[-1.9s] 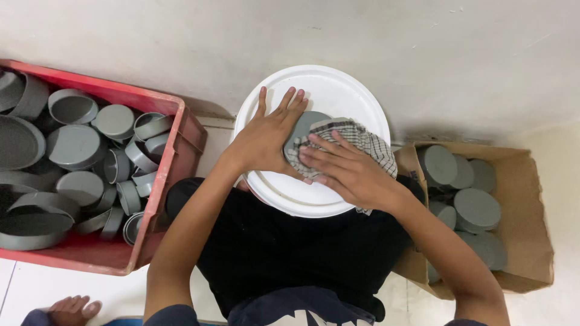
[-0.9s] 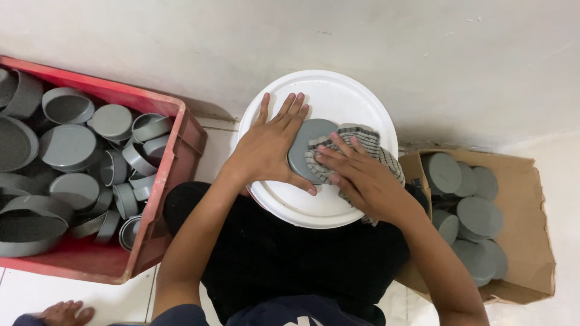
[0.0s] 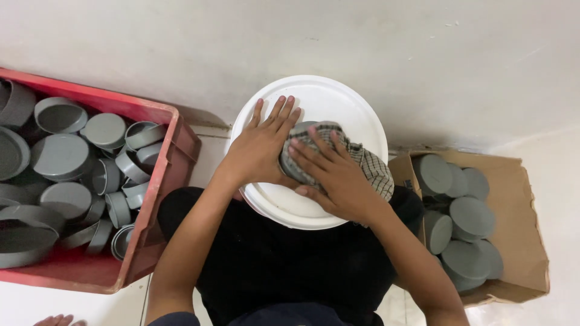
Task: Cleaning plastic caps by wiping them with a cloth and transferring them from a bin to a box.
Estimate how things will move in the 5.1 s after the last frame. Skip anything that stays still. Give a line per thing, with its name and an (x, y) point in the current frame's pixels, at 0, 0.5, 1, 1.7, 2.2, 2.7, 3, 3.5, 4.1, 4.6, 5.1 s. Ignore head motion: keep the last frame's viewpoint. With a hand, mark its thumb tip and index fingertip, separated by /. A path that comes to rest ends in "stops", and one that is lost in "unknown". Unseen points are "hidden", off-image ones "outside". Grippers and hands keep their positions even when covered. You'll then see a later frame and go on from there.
checkered cloth: (348, 163) (364, 173) (364, 181) (366, 169) (356, 170) (357, 172) (356, 165) (346, 171) (368, 180) (369, 191) (369, 191)
left hand: (298, 191)/(299, 111) (306, 194)/(307, 118) (313, 198)/(312, 117) (312, 194)/(310, 113) (313, 195)/(308, 113) (310, 194)/(305, 111) (308, 189)/(300, 109) (311, 192)/(305, 109) (313, 192)/(307, 112) (303, 197)/(310, 105) (296, 188)/(305, 106)
right hand: (295, 192)/(287, 152) (304, 181)/(307, 138) (326, 179)/(325, 138) (319, 162)/(319, 127) (336, 164)/(323, 139) (329, 189)/(314, 159) (301, 173)/(294, 138) (314, 172)/(319, 129) (354, 151)/(355, 132) (314, 195)/(323, 117) (321, 189)/(331, 115)

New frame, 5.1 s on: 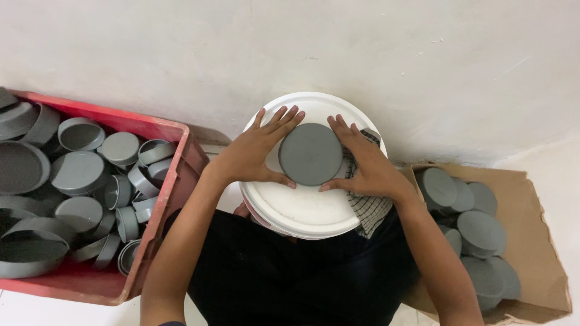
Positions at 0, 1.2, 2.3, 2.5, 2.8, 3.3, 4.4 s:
gray plastic cap: (311, 154) (310, 167) (314, 162) stops
checkered cloth: (368, 187) (368, 187) (334, 168) (341, 169) (342, 167) (342, 169) (337, 173)
left hand: (298, 192)/(305, 115) (298, 173)/(280, 165) (318, 205)/(311, 118) (315, 205)/(310, 122) (312, 200)/(311, 126) (311, 199)/(310, 127) (307, 201)/(309, 128)
right hand: (323, 193)/(330, 122) (338, 169)/(330, 150) (328, 178)/(314, 156) (310, 208)/(306, 188) (295, 202)/(308, 160) (294, 193)/(305, 159) (290, 197)/(299, 166)

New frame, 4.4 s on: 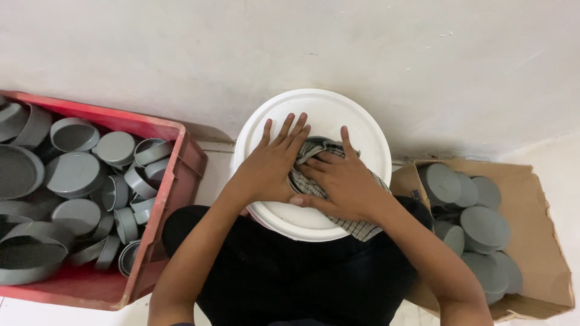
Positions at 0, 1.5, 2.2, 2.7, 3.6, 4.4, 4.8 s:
gray plastic cap: (315, 167) (318, 151) (316, 166) (309, 171) (308, 172) (315, 165) (312, 165)
checkered cloth: (339, 179) (365, 147) (365, 147) (365, 147) (365, 147) (335, 171) (335, 165)
left hand: (308, 206)/(309, 129) (300, 183)/(312, 117) (316, 153)/(314, 129) (311, 163)/(276, 161) (295, 210)/(285, 144) (294, 196)/(301, 128) (308, 201)/(299, 126)
right hand: (290, 204)/(299, 170) (325, 185)/(337, 117) (347, 168)/(335, 148) (338, 166)/(336, 157) (327, 202)/(332, 151) (316, 209)/(303, 179) (292, 210)/(290, 159)

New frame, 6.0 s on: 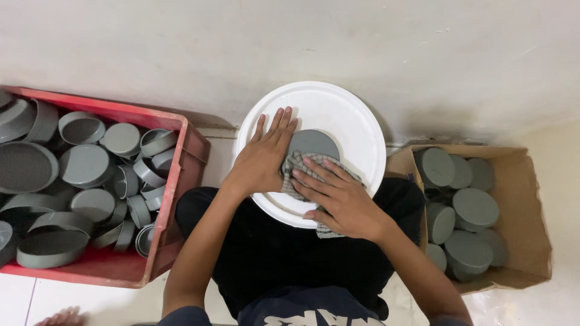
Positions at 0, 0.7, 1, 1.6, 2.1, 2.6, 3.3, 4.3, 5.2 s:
checkered cloth: (319, 184) (330, 191) (318, 191) (319, 192) (319, 187) (321, 181) (311, 189) (320, 179) (320, 192)
left hand: (291, 181)/(294, 122) (305, 196)/(298, 122) (306, 196)/(295, 121) (303, 196)/(295, 120) (304, 197)/(294, 122) (305, 197)/(297, 121) (301, 196)/(295, 119) stops
right hand: (302, 216)/(290, 183) (325, 199)/(315, 170) (296, 196)/(290, 163) (294, 200)/(287, 168) (297, 178)/(291, 151) (307, 172)/(308, 141) (295, 194)/(285, 166) (312, 173)/(314, 140) (325, 201)/(311, 181)

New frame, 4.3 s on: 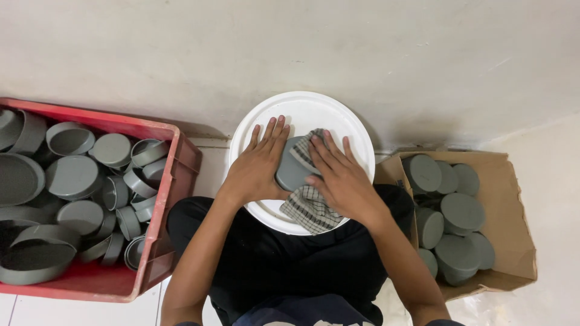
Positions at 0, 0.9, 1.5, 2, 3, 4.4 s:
checkered cloth: (313, 185) (313, 198) (314, 200) (308, 196) (306, 191) (305, 185)
right hand: (304, 179)/(306, 148) (318, 207)/(304, 187) (318, 204)/(307, 184) (309, 197)/(297, 180) (302, 178)/(294, 161) (293, 177)/(289, 149)

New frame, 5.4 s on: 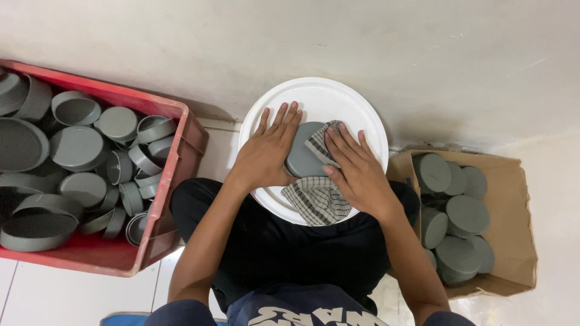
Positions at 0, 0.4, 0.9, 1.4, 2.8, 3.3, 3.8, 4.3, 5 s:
gray plastic cap: (312, 150) (314, 151) (313, 149) (313, 151) (317, 149) (317, 149) (302, 149) (300, 150) (305, 135)
checkered cloth: (320, 180) (317, 185) (317, 184) (314, 184) (317, 186) (319, 190) (345, 175) (352, 173) (352, 173)
left hand: (294, 182)/(300, 113) (305, 187)/(300, 114) (304, 187)/(300, 114) (299, 185)/(300, 112) (298, 183)/(298, 114) (301, 181)/(301, 113) (291, 191)/(281, 106) (293, 188)/(294, 107) (285, 168)/(301, 105)
right hand: (324, 167)/(322, 138) (316, 183)/(308, 155) (320, 179)/(307, 154) (312, 173)/(301, 148) (310, 189)/(292, 167) (314, 195)/(299, 169) (348, 162)/(358, 128) (308, 199)/(325, 114) (310, 167)/(325, 112)

